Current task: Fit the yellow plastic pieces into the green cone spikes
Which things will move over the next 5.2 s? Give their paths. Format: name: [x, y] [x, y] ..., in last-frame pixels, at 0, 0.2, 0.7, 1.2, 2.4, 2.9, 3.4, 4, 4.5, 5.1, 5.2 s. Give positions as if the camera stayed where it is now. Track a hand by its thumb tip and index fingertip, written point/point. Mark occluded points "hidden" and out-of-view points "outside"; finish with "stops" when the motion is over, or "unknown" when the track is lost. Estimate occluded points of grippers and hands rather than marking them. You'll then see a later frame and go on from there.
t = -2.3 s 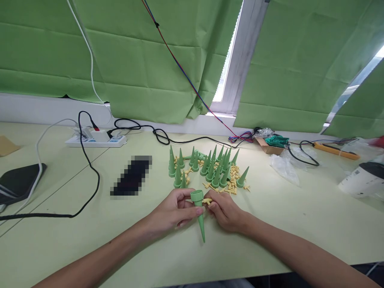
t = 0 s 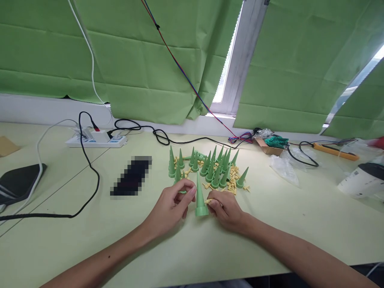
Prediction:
green plastic cone spike: [201, 202] [201, 203] [198, 206] [197, 205] [196, 208] [199, 212] [201, 205] [200, 207] [199, 213] stops
yellow plastic valve piece: [209, 202] [209, 202] [207, 205] [206, 204] [204, 206] [205, 209] [206, 201] [208, 198] [206, 201] stops
left hand: [196, 189]/[195, 195] [201, 193]/[197, 198] [205, 208]/[205, 211] [206, 206]/[201, 210] [201, 212]/[204, 214] [198, 215]/[206, 215] [195, 205]/[205, 198] [204, 197]/[200, 207] [203, 207]/[202, 207] [207, 213]/[204, 208] [207, 213]/[203, 209]
right hand: [211, 200]/[213, 211] [211, 201]/[212, 213] [208, 206]/[208, 212] [207, 206]/[207, 211] [205, 205]/[213, 213] [205, 203]/[215, 215] [208, 194]/[214, 210] [211, 198]/[212, 208] [207, 202]/[209, 210] stops

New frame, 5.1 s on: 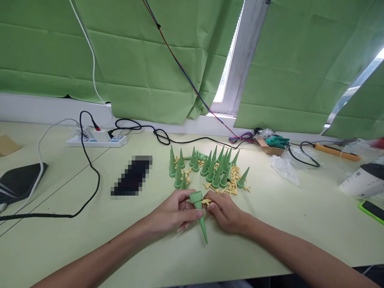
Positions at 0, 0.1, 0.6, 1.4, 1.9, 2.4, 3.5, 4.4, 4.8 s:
green plastic cone spike: [199, 211] [199, 210] [199, 207] [200, 206] [201, 199] [198, 202] [199, 201] [202, 210] [200, 202]
left hand: [208, 213]/[204, 208] [208, 213]/[203, 209] [206, 214]/[202, 214] [190, 205]/[205, 201] [203, 193]/[196, 207] [205, 201]/[205, 211] [205, 210]/[201, 213] [201, 213]/[208, 212] [199, 204]/[207, 204]
right hand: [206, 203]/[209, 211] [206, 203]/[210, 210] [209, 205]/[215, 214] [208, 201]/[213, 213] [212, 201]/[211, 210] [209, 206]/[207, 212] [207, 205]/[214, 213] [207, 201]/[217, 213] [207, 199]/[213, 211]

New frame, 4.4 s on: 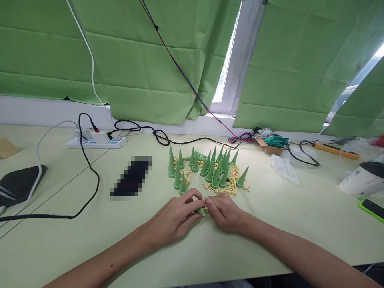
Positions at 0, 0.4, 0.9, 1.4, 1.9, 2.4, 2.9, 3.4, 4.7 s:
green plastic cone spike: [201, 210] [199, 203] [197, 202] [196, 199] [197, 199] [201, 208] [198, 207] [197, 203] [198, 200]
yellow plastic valve piece: [205, 207] [204, 201] [205, 199] [204, 200] stops
left hand: [200, 214]/[207, 213] [198, 205]/[206, 204] [198, 204]/[206, 204] [200, 203]/[201, 208] [202, 202]/[200, 207] [196, 207]/[204, 209] [200, 208]/[206, 209] [205, 207]/[203, 210] [205, 203]/[201, 207]

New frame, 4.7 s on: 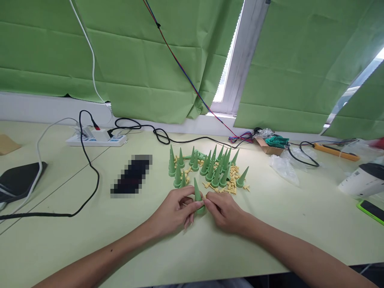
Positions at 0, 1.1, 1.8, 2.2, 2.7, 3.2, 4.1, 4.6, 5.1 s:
yellow plastic valve piece: [203, 201] [202, 212] [202, 211] [202, 211] stops
left hand: [205, 202]/[201, 205] [204, 198]/[200, 214] [204, 196]/[201, 212] [204, 195]/[200, 212] [207, 201]/[196, 208] [205, 200]/[193, 208] stops
right hand: [206, 202]/[215, 211] [197, 215]/[205, 217] [194, 220]/[209, 221] [194, 220]/[209, 222] [194, 220]/[208, 221] [199, 210]/[204, 220] [197, 215]/[201, 224] [195, 218]/[208, 223] [196, 213]/[200, 223]

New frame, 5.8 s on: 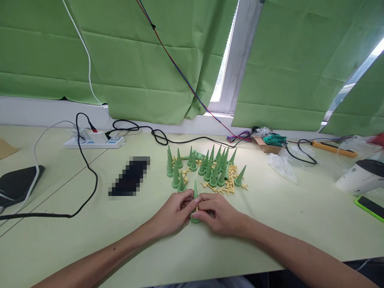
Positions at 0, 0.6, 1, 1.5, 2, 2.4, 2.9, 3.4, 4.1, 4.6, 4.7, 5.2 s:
left hand: [202, 199]/[189, 209] [202, 199]/[188, 208] [201, 198]/[188, 207] [200, 196]/[189, 209] [196, 191]/[190, 209] [197, 191]/[189, 209] [200, 195]/[190, 208] [199, 196]/[190, 209] [198, 197]/[189, 209] [198, 197]/[189, 209] [198, 197]/[190, 209] [198, 194]/[190, 208]
right hand: [193, 214]/[200, 223] [192, 215]/[199, 223] [193, 213]/[199, 222] [193, 213]/[196, 221] [193, 212]/[205, 220] [192, 212]/[208, 219] [191, 213]/[207, 215] [194, 211]/[204, 214] stops

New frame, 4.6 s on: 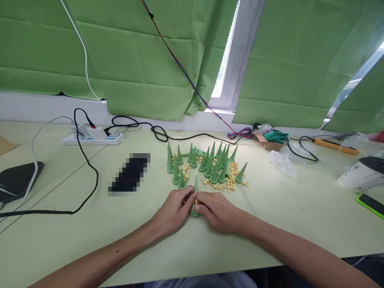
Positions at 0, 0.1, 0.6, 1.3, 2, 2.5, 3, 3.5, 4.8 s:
green plastic cone spike: [195, 198] [195, 198] [195, 199] [195, 198] [195, 194] [190, 191] [187, 188] stops
yellow plastic valve piece: [196, 202] [196, 202] [196, 203] [196, 202] [196, 200] [197, 194] [193, 189] stops
left hand: [198, 194]/[189, 206] [198, 194]/[190, 206] [198, 191]/[190, 205] [198, 191]/[189, 205] [197, 192]/[191, 202] [193, 192]/[187, 197] [191, 188]/[184, 195] [189, 188]/[184, 196] [190, 186]/[187, 182]
right hand: [195, 206]/[202, 213] [195, 206]/[202, 213] [195, 206]/[203, 212] [194, 205]/[202, 213] [195, 205]/[205, 212] [203, 187]/[211, 198] [211, 185]/[203, 178] [210, 187]/[202, 180] [206, 189]/[201, 188]

